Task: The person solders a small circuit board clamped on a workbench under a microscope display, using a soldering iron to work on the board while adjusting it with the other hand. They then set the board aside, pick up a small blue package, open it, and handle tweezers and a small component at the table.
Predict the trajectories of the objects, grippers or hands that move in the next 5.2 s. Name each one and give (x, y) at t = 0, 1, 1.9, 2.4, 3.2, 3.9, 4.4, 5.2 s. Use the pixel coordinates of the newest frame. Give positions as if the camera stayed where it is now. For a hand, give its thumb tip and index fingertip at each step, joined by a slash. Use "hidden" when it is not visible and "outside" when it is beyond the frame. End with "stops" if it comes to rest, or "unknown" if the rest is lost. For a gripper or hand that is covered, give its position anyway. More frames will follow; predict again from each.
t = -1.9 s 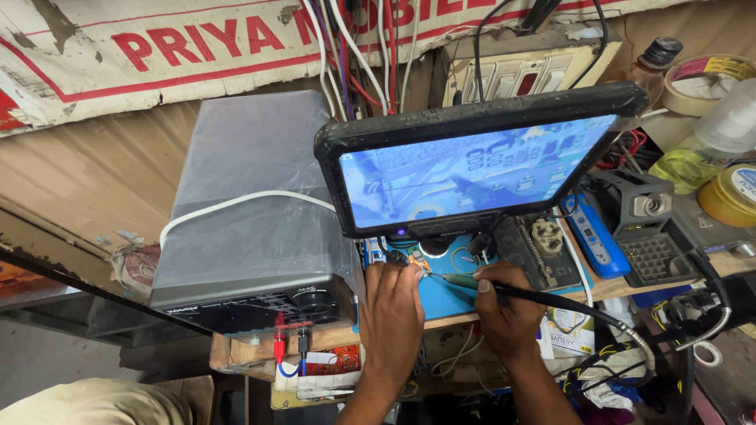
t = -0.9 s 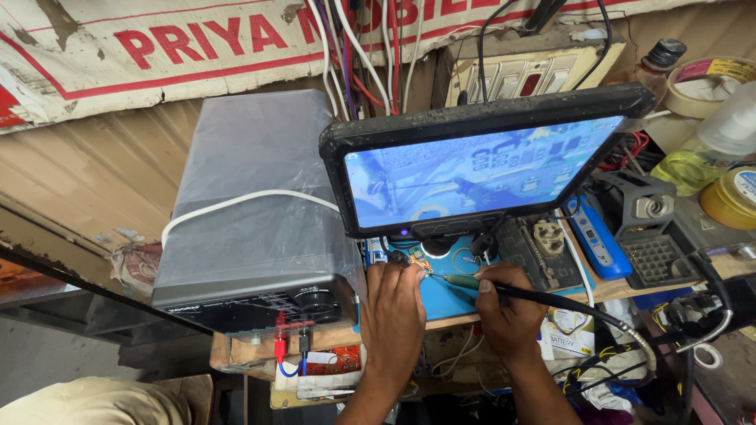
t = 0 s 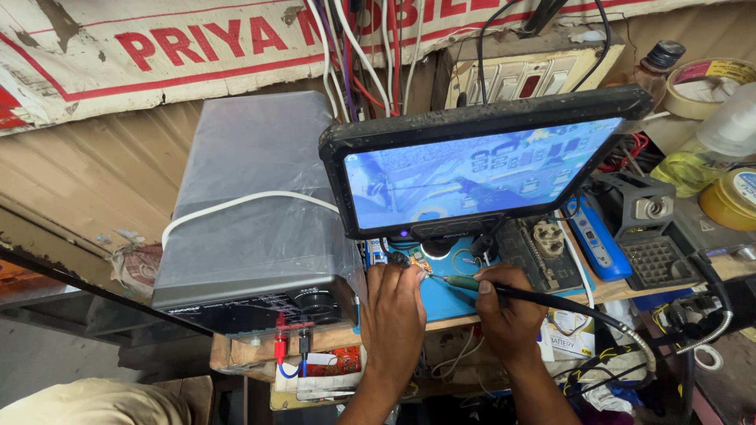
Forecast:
green-handled soldering iron: (468, 283) (469, 285) (473, 283) (485, 285) (585, 382) (506, 357) outside outside
left hand: (421, 277)/(416, 272) (421, 278)/(417, 273) (420, 278)/(416, 273) (421, 277)/(416, 272) (421, 336)/(421, 328) outside/(441, 416) outside outside
right hand: (485, 280)/(483, 276) (486, 282)/(484, 278) (492, 281)/(491, 278) (507, 285)/(508, 283) (617, 411)/(614, 388) (480, 417)/(500, 411) outside outside

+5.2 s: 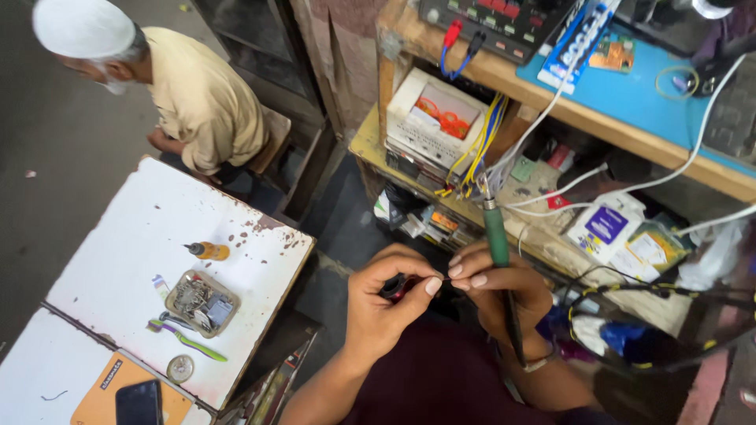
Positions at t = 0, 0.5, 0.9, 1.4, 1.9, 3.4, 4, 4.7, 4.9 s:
green-handled soldering iron: (497, 238) (514, 212) (538, 219) (544, 282) (547, 282) (538, 289) stops
small red and black wire spool: (397, 286) (423, 276) (431, 288) (442, 304) hidden hidden hidden hidden hidden
left hand: (435, 282)/(434, 276) (465, 269)/(460, 256) (470, 272)/(465, 264) (473, 267)/(465, 269) (480, 259)/(473, 270) stops
right hand: (457, 282)/(480, 277) (483, 260)/(504, 253) (517, 266)/(532, 257) (572, 311)/(564, 274) (577, 308)/(562, 270) (561, 311)/(556, 283) stops

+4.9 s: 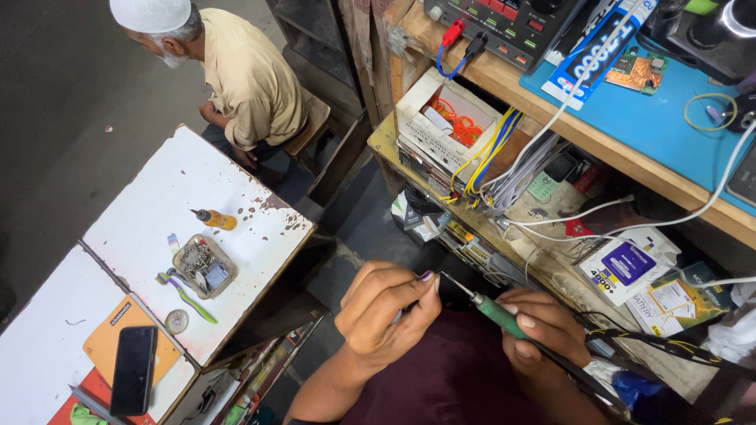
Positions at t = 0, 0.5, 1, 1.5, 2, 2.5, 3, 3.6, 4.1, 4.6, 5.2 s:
green-handled soldering iron: (503, 319) (502, 320) (502, 320) (502, 320) (524, 308) (691, 338) (697, 368) (684, 361) (665, 349) (656, 376) outside
blue T-7000 glue box: (599, 54) (599, 54) (599, 54) (599, 54) (599, 54) (599, 54) (611, 17) (591, 38) (583, 67) (516, 213) (548, 182)
left hand: (438, 273)/(421, 280) (439, 275)/(422, 280) (436, 272)/(422, 279) (437, 274)/(423, 281) (429, 279)/(418, 282) (498, 226)/(495, 217) (593, 89)/(614, 48) (561, 64)/(549, 77) (545, 109)/(531, 113) (507, 230)/(497, 235) (581, 197)/(566, 197)
right hand: (520, 346)/(526, 318) (519, 346)/(524, 320) (522, 351)/(523, 319) (521, 351)/(522, 321) (540, 344)/(545, 316) (688, 378)/(707, 351) (692, 408)/(713, 388) (684, 396)/(696, 375) (665, 384)/(671, 363) (654, 413)/(667, 391) outside

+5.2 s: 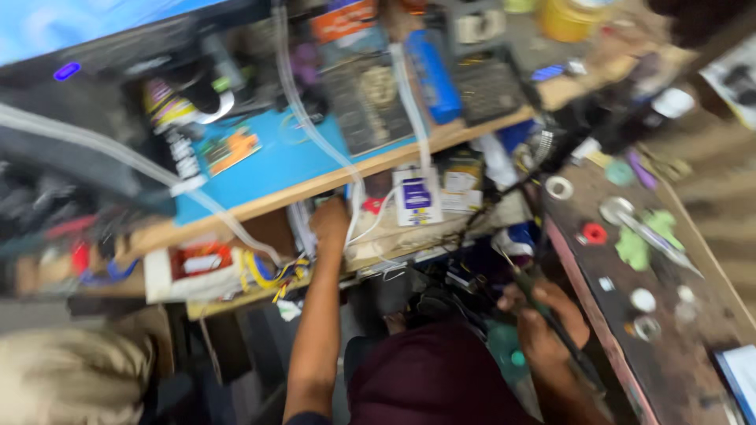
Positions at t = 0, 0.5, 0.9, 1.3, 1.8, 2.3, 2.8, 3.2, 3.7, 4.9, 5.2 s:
green-handled soldering iron: (530, 296) (533, 41) (492, 30) (479, 28) hidden hidden hidden hidden hidden hidden hidden
blue T-7000 glue box: (324, 203) (353, 207) stops
left hand: (346, 193)/(342, 200) (349, 283)/(357, 291) (315, 304)/(323, 318) (355, 317)/(354, 333) (404, 328)/(402, 342) (465, 353)/(463, 364) (483, 378)/(488, 371) outside/(543, 421) outside/(542, 420) (565, 385)/(583, 373) (554, 392)/(564, 377)
right hand: (533, 311)/(538, 287) (534, 36)/(535, 40) (472, 12)/(480, 7) (488, 327)/(495, 304) outside outside outside outside outside outside outside

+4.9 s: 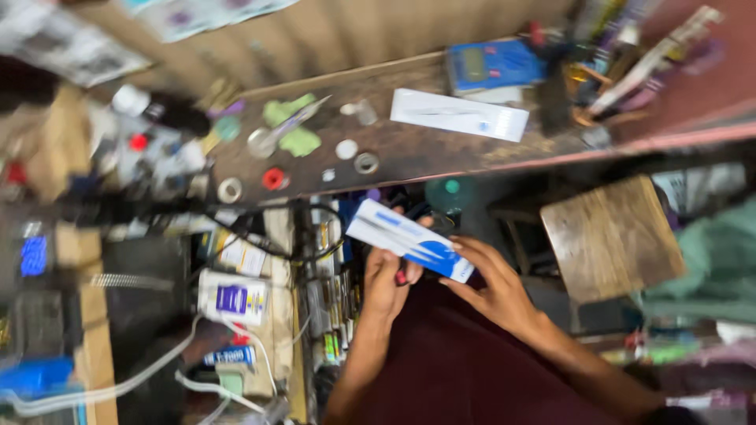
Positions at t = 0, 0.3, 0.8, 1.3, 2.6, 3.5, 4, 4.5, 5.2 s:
blue tweezers box: (410, 240) (403, 253) (396, 248) (374, 285) (391, 335) (414, 330) (452, 342) outside outside
small red and black wire spool: (402, 274) hidden hidden hidden hidden hidden hidden hidden outside
left hand: (386, 250)/(396, 211) (406, 244)/(398, 228) (391, 240)/(382, 233) (425, 263)/(397, 224) (452, 322)/(438, 288) (467, 325)/(453, 291) (505, 318)/(480, 292) (501, 351)/(461, 342) outside
right hand: (444, 285)/(454, 247) (486, 247)/(456, 249) (479, 251)/(481, 223) (458, 278)/(444, 259) (458, 315)/(459, 301) (477, 317)/(477, 301) (512, 295)/(506, 283) (494, 328)/(466, 331) outside

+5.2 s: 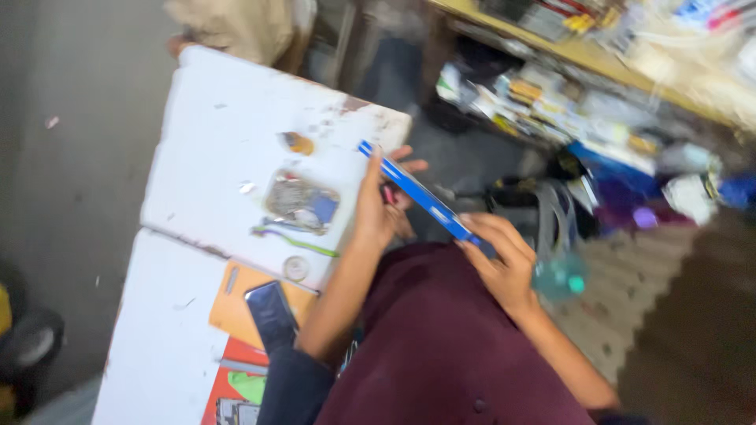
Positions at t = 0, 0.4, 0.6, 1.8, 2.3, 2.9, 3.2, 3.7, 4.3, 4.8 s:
blue tweezers box: (419, 195) (344, 198) (326, 210) (387, 233) (427, 319) (414, 327) (396, 334) (398, 333) (369, 350) (352, 359)
grey tray with tweezers: hidden hidden hidden hidden hidden hidden hidden hidden (392, 259) (368, 244)
left hand: (386, 157)/(408, 154) (395, 207)/(384, 188) (386, 198)/(368, 189) (437, 223)/(402, 239) (470, 298)/(434, 286) (448, 312)/(412, 304) (434, 309)/(394, 302) (421, 301)/(392, 292) (400, 316)/(353, 304) (380, 317)/(335, 313)
right hand: (462, 241)/(469, 224) (403, 213)/(399, 198) (398, 197)/(385, 187) (412, 192)/(404, 189) (473, 277)/(477, 265) (451, 286)/(442, 276) (427, 285)/(413, 292) (428, 273)/(421, 274) (391, 210)/(397, 221) (368, 226)/(357, 214)

